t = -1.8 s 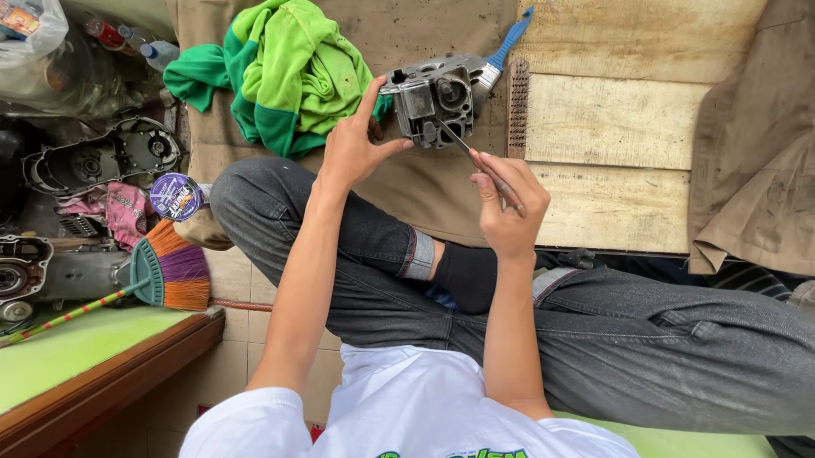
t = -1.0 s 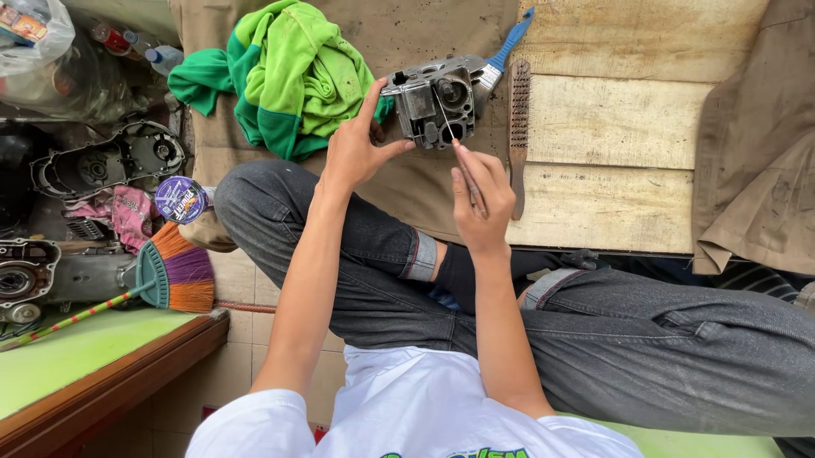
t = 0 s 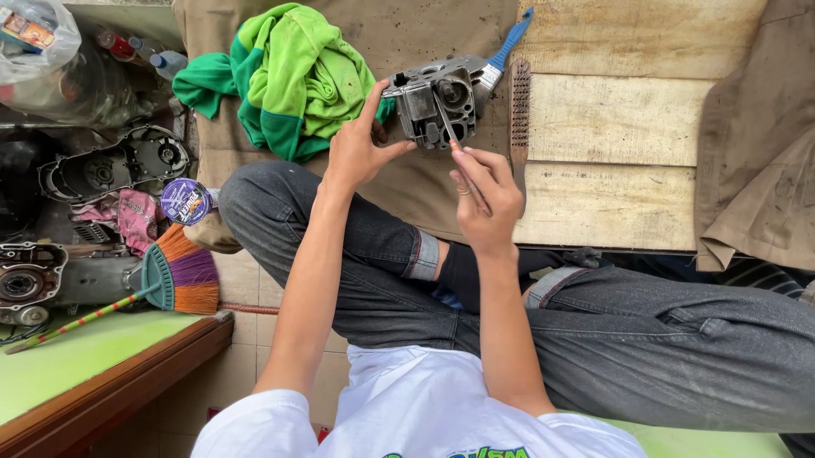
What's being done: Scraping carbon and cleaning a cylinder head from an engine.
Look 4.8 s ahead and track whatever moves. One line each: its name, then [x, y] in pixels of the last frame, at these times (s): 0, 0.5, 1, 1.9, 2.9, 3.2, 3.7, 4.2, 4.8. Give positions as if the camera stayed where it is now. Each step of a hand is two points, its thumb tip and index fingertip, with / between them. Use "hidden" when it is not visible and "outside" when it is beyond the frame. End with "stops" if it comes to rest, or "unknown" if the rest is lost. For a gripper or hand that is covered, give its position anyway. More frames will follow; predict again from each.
wooden-handled knife: [456, 148] [487, 152] [448, 149] [457, 148] [474, 153] [473, 155] [470, 162] [471, 164] [483, 162]
right hand: [456, 168]/[456, 152] [488, 173]/[493, 155] [445, 172]/[448, 157] [453, 170]/[458, 155] [475, 165]/[479, 154] [473, 164]/[474, 152] [470, 182]/[469, 167] [470, 186]/[472, 173] [483, 176]/[487, 164]

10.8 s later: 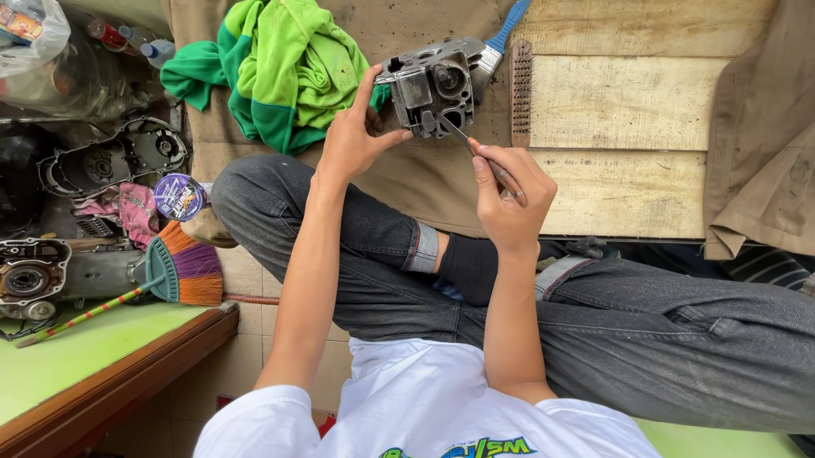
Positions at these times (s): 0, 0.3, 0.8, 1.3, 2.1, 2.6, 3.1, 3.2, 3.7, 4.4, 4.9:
wooden-handled knife: [476, 149] [479, 146] [455, 138] [457, 134] [461, 163] [458, 141] [472, 141] [467, 146] [444, 143] [452, 134] [442, 146]
left hand: [408, 138]/[376, 62] [408, 137]/[376, 63] [409, 137]/[375, 60] [413, 138]/[377, 63] [411, 135]/[378, 60] [414, 135]/[379, 60] [421, 113]/[381, 63] [429, 103]/[385, 62] [423, 97]/[388, 52] [419, 98]/[386, 56] [417, 100]/[380, 52]
right hand: [477, 155]/[480, 146] [486, 150]/[487, 144] [455, 158]/[455, 150] [455, 153]/[457, 145] [459, 180]/[459, 173] [455, 160]/[457, 152] [481, 176]/[486, 155] [469, 177]/[478, 150] [433, 203]/[453, 150] [448, 182]/[456, 133] [437, 199]/[455, 145]

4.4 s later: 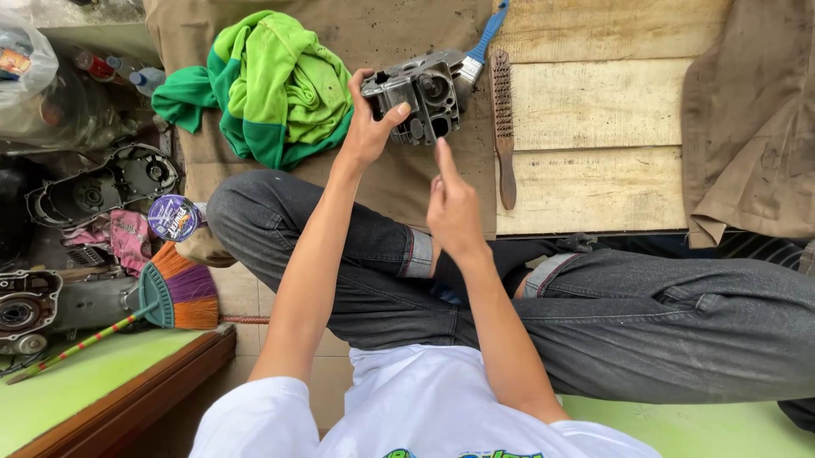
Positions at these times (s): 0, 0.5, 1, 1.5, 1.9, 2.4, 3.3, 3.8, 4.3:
wooden-handled knife: [438, 140] [429, 152] [458, 126] [433, 141] [429, 164] [340, 144] [354, 153] [487, 156] [448, 158]
left hand: [405, 107]/[370, 69] [402, 110]/[365, 66] [403, 107]/[368, 68] [401, 103]/[366, 63] [357, 78]/[321, 62] [247, 79]/[230, 79] [246, 66]/[250, 63] [353, 92]/[318, 68] [392, 107]/[352, 75]
right hand: [438, 186]/[442, 139] [428, 203]/[442, 149] [481, 166]/[460, 120] [437, 177]/[442, 129] [444, 197]/[437, 157] [356, 186]/[340, 142] [367, 159]/[366, 176] [476, 194]/[490, 165] [458, 189]/[465, 160]

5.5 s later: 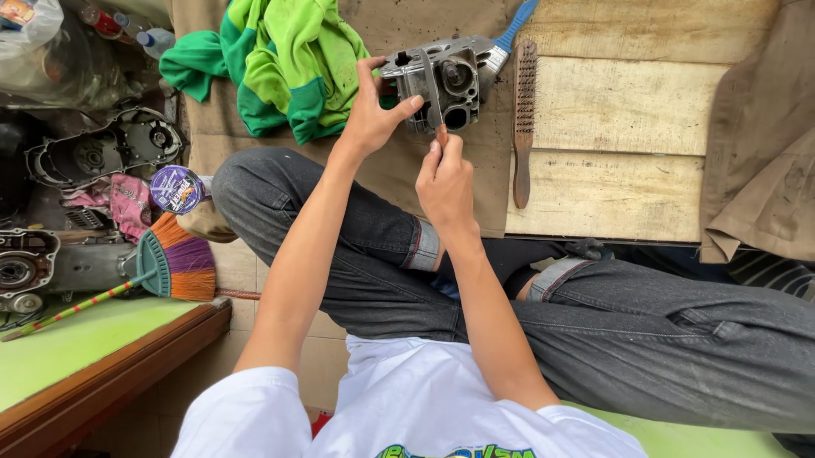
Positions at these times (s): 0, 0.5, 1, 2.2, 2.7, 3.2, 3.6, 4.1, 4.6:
wooden-handled knife: [439, 123] [440, 140] [437, 118] [442, 136] [433, 131] [503, 142] [458, 133] stops
right hand: [433, 146]/[436, 143] [433, 158]/[437, 157] [430, 139]/[436, 135] [432, 155]/[437, 154] [425, 153]/[429, 154] [485, 157]/[475, 149] [452, 152]/[447, 145] stops

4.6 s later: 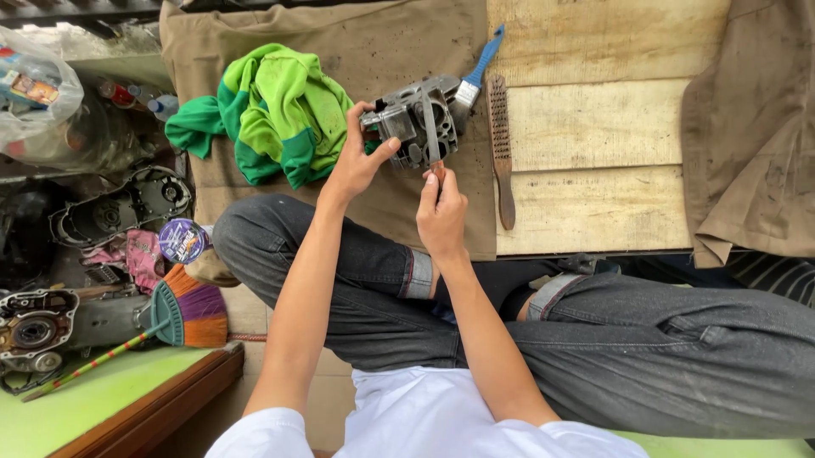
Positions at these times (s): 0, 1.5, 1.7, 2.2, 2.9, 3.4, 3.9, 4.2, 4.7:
wooden-handled knife: [436, 159] [481, 147] [483, 147] [470, 145] [452, 151] [464, 150] [459, 152] stops
grey metal cylinder head: [414, 123] [422, 117] stops
left hand: [398, 139]/[373, 104] [429, 115]/[424, 96] [435, 114]/[417, 69] [435, 113]/[426, 79] [437, 111]/[429, 98] [438, 113]/[420, 99] [438, 111]/[421, 104] [441, 113]/[427, 102] [440, 111]/[419, 110]
right hand: [431, 177]/[426, 176] [463, 163]/[461, 168] [465, 163]/[464, 166] [460, 162]/[455, 167] [449, 165]/[447, 176] [459, 163]/[452, 174] [455, 165]/[448, 176] stops

